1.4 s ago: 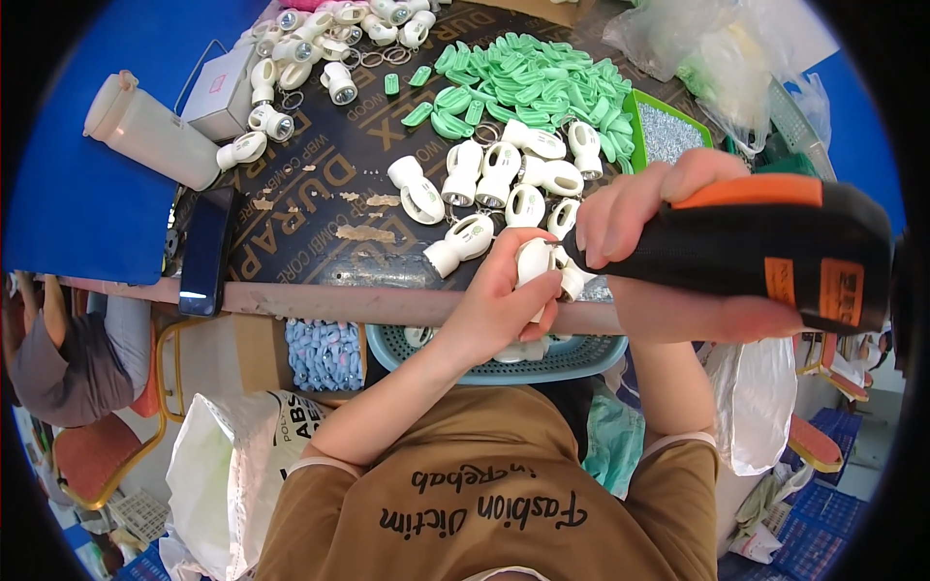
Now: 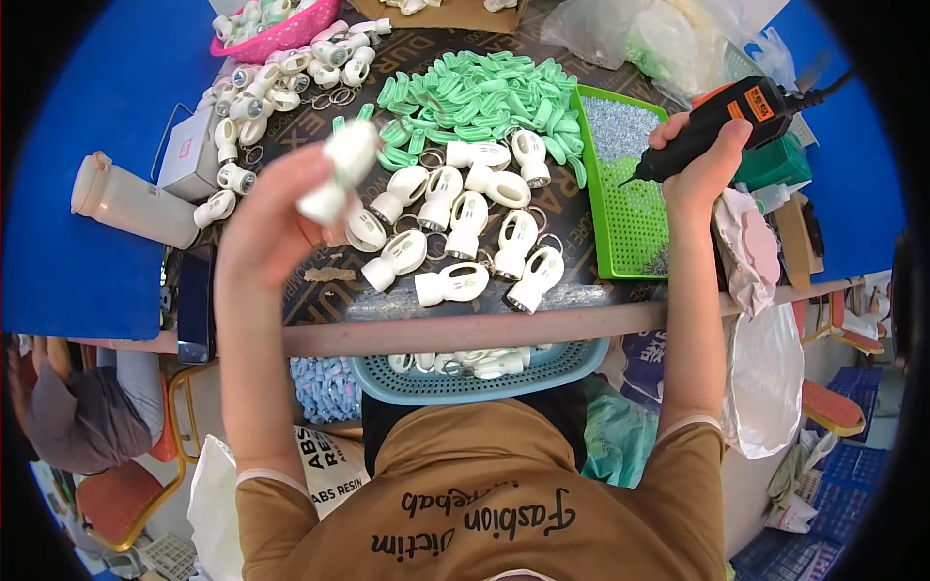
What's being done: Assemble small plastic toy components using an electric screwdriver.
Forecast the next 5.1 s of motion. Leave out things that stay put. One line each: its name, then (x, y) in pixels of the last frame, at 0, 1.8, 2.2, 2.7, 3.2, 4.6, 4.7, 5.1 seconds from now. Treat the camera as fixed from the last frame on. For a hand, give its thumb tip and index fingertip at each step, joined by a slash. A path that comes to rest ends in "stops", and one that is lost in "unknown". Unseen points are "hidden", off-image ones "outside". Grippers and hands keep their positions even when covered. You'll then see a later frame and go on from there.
black and orange electric screwdriver: (715, 128) (645, 195) (666, 259) (679, 258) (806, 250) (701, 128) stops
white toy flashlight keychain: (340, 170) (489, 298) (488, 302) (488, 298) (460, 170) stops
white toy flashlight keychain: hidden hidden hidden hidden hidden (493, 351) (494, 343) (513, 315)
left hand: (321, 159)/(358, 150) (519, 308)/(516, 273) (518, 314)/(515, 275) (520, 311)/(515, 274) (449, 137)/(420, 104) (491, 382)/(511, 295) (504, 383)/(518, 296) (543, 342)/(533, 279)
right hand: (745, 122)/(692, 100) (805, 339)/(572, 128) (752, 366)/(581, 169) (776, 372)/(614, 165) (874, 312)/(817, 183) (733, 121)/(673, 101) (734, 123)/(675, 102) (734, 128)/(676, 102)

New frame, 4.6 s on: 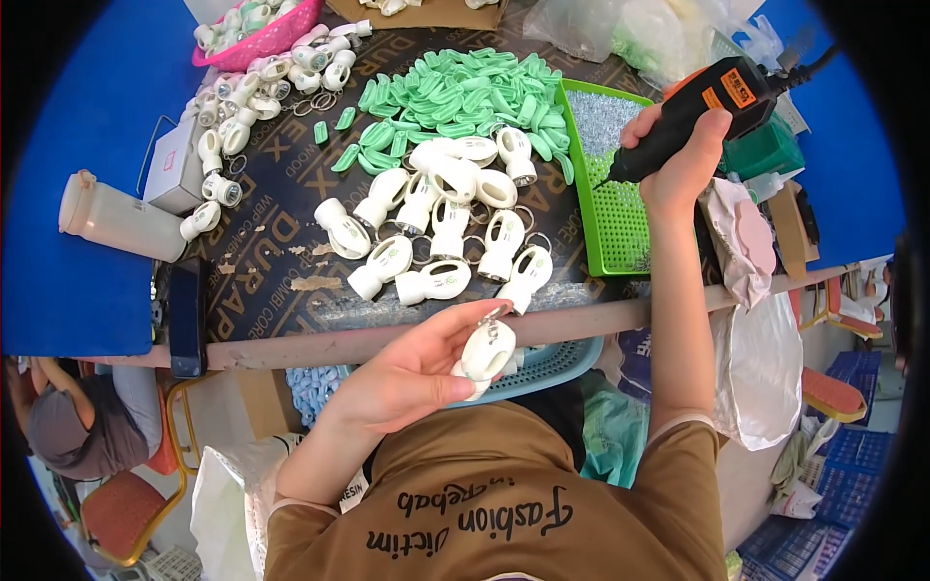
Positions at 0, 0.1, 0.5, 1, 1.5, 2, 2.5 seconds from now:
black and orange electric screwdriver: (692, 119) (692, 121) (689, 123) (728, 245) (671, 245) (628, 279) (644, 314)
white toy flashlight keychain: (484, 356) (484, 347) (503, 318) (495, 303) (487, 303) stops
left hand: (482, 388)/(501, 297) (495, 388)/(508, 298) (535, 344)/(523, 280) (520, 305)/(508, 266) (514, 312)/(505, 268) (517, 312)/(507, 271) (513, 316)/(505, 277)
right hand: (725, 111)/(662, 93) (726, 114)/(664, 93) (726, 119)/(665, 93) (874, 308)/(735, 106) (847, 413)/(667, 118) (774, 524)/(589, 136) (759, 459)/(613, 221)

